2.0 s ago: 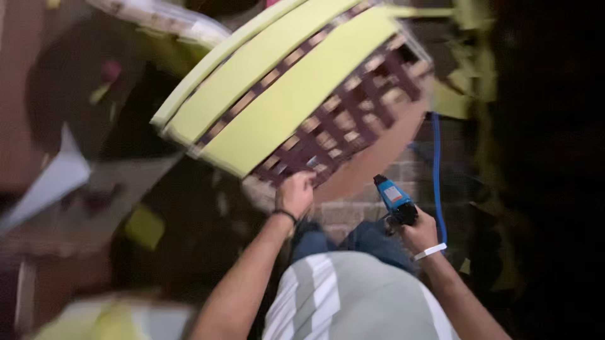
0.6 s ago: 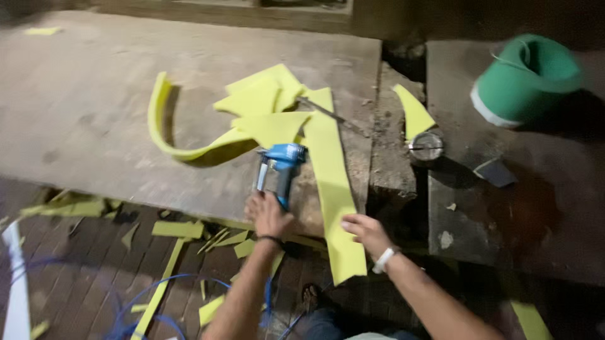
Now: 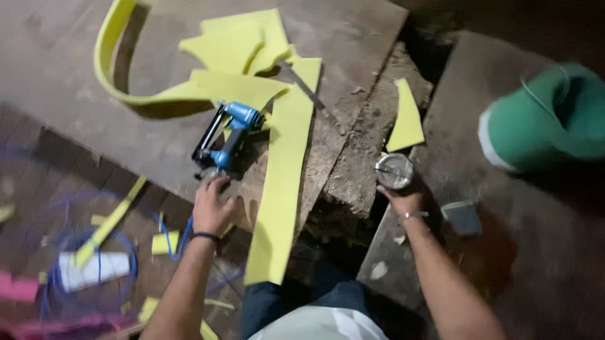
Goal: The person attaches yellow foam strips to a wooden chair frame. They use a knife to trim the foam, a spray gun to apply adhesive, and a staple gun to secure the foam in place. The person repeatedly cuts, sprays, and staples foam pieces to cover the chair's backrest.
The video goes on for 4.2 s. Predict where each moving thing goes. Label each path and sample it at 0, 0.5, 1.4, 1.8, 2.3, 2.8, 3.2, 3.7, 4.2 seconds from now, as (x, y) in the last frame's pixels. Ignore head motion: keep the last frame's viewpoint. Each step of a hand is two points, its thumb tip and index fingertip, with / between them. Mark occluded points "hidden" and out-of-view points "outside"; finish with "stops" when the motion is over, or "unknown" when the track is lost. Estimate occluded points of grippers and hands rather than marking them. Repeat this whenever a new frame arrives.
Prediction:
metal adhesive spray gun: (394, 173) (433, 202) outside outside outside outside outside outside outside
left hand: (230, 197)/(225, 178) (299, 300)/(290, 283) outside outside outside outside outside outside outside
right hand: (381, 184)/(398, 170) (410, 224)/(415, 174) outside outside outside outside outside outside outside

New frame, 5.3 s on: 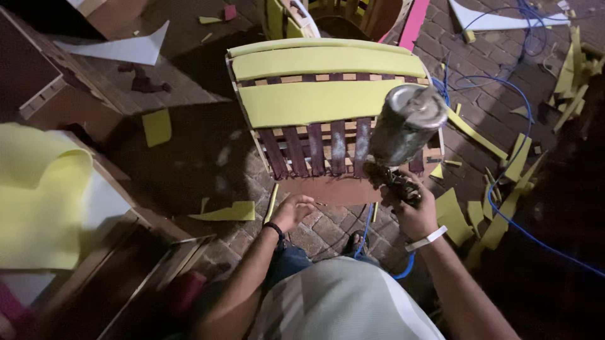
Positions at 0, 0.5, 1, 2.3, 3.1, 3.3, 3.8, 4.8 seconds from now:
metal adhesive spray gun: (404, 135) (388, 137) (370, 131) (390, 143) outside outside outside outside
left hand: (314, 208)/(312, 202) (303, 212)/(302, 207) (291, 209)/(292, 204) (298, 211)/(299, 205) (417, 248)/(416, 242) (480, 285)/(479, 277) (576, 336)/outside (592, 297)/(585, 296)
right hand: (387, 193)/(394, 173) (381, 196)/(386, 171) (366, 191)/(373, 168) (378, 207)/(383, 183) outside outside outside outside

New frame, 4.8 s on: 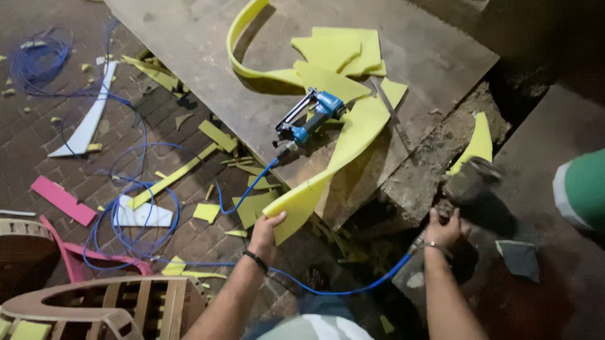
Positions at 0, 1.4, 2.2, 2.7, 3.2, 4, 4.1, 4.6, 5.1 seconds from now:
metal adhesive spray gun: (468, 184) (486, 198) hidden hidden hidden hidden hidden hidden hidden
long wide yellow foam strip: (338, 161) (337, 187) (170, 329) outside outside outside outside outside outside
long thin metal knife blade: (390, 113) hidden (172, 273) (125, 316) (125, 318) (131, 318) (129, 317) (145, 312) (131, 306)
left hand: (284, 212)/(289, 209) (265, 247)/(268, 232) outside outside outside outside outside outside outside
right hand: (434, 207)/(458, 206) (400, 165)/(392, 166) (180, 303)/(190, 305) outside outside outside outside (155, 313)/(161, 305) (159, 317)/(162, 315)

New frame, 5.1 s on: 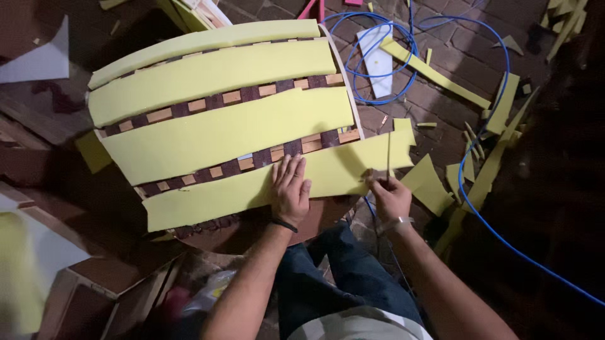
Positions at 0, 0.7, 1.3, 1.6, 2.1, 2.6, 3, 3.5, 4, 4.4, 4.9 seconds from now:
long thin metal knife blade: (389, 157) (396, 136) (402, 155) (372, 172) (375, 192) (375, 199) (433, 133) (449, 95) (239, 181) (182, 213) (193, 220)
left hand: (309, 178)/(302, 156) (349, 171)/(343, 143) (352, 147)/(348, 147) (358, 150)/(350, 144) (355, 144)/(349, 144) (353, 144)/(346, 146) (356, 159)/(352, 142) (343, 183)/(336, 157) (203, 215)/(186, 212) (177, 188)/(176, 186) (174, 188)/(172, 188)
right hand: (375, 182)/(373, 182) (390, 188)/(390, 182) (390, 211)/(394, 197) (380, 223)/(385, 198) (376, 225)/(380, 202) (382, 240)/(386, 214) (406, 182)/(415, 173) (437, 143)/(441, 142) (281, 226)/(275, 219) (215, 257)/(206, 232) (213, 258)/(202, 234)

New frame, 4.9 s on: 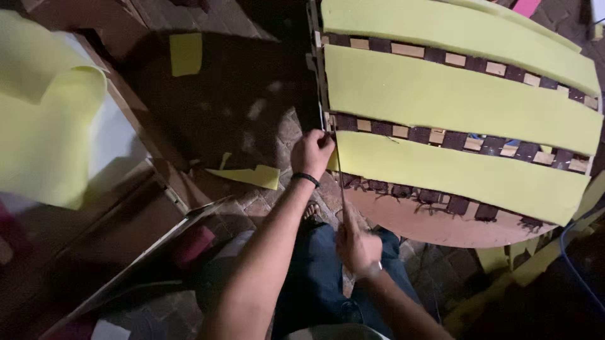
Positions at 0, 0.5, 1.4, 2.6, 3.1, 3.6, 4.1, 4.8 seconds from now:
long thin metal knife blade: (341, 181) (346, 191) (397, 147) (396, 177) (401, 172) (451, 185) (429, 176) (394, 160)
thin yellow foam offcut strip: hidden hidden hidden hidden hidden (385, 174) (387, 182) (407, 183)
small yellow foam scrap: (332, 159) (331, 155) (271, 157) stops
left hand: (330, 138)/(324, 138) (321, 138)/(316, 138) (333, 146)/(329, 147) (323, 158)/(320, 160) (316, 159)/(313, 161) (305, 159)/(303, 160) (301, 160)/(297, 161) (312, 162)/(304, 161)
right hand: (341, 229)/(348, 200) (345, 240)/(352, 210) (451, 181)/(447, 174) (443, 189)/(433, 180) (453, 192)/(451, 180) (503, 206)/(494, 194) outside (434, 203)/(436, 194)

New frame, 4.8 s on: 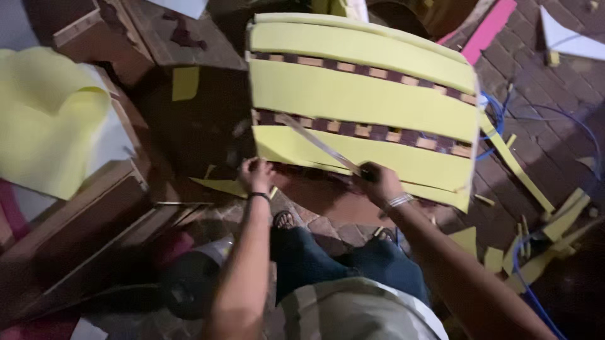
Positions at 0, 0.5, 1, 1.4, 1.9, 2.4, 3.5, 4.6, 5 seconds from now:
long thin metal knife blade: (320, 144) (263, 107) (337, 174) outside (477, 168) (384, 124) (319, 106) (440, 160) (483, 230)
thin yellow foam offcut strip: (359, 178) (370, 181) (357, 208) (522, 256) (516, 211) stops
left hand: (263, 158)/(257, 158) (272, 167)/(258, 166) (279, 154)/(282, 150) (373, 194)/(379, 178) (440, 193)/(450, 162) (337, 176)/(338, 149) (264, 131)/(265, 128) (307, 158)/(312, 141) (424, 198)/(436, 165)
right hand: (355, 178)/(360, 172) (289, 139)/(303, 135) (359, 212)/(364, 206) (558, 291)/(561, 291) (464, 217)/(464, 210) (392, 167)/(389, 166) (318, 150)/(320, 150) (405, 189)/(406, 203) (452, 246)/(450, 255)

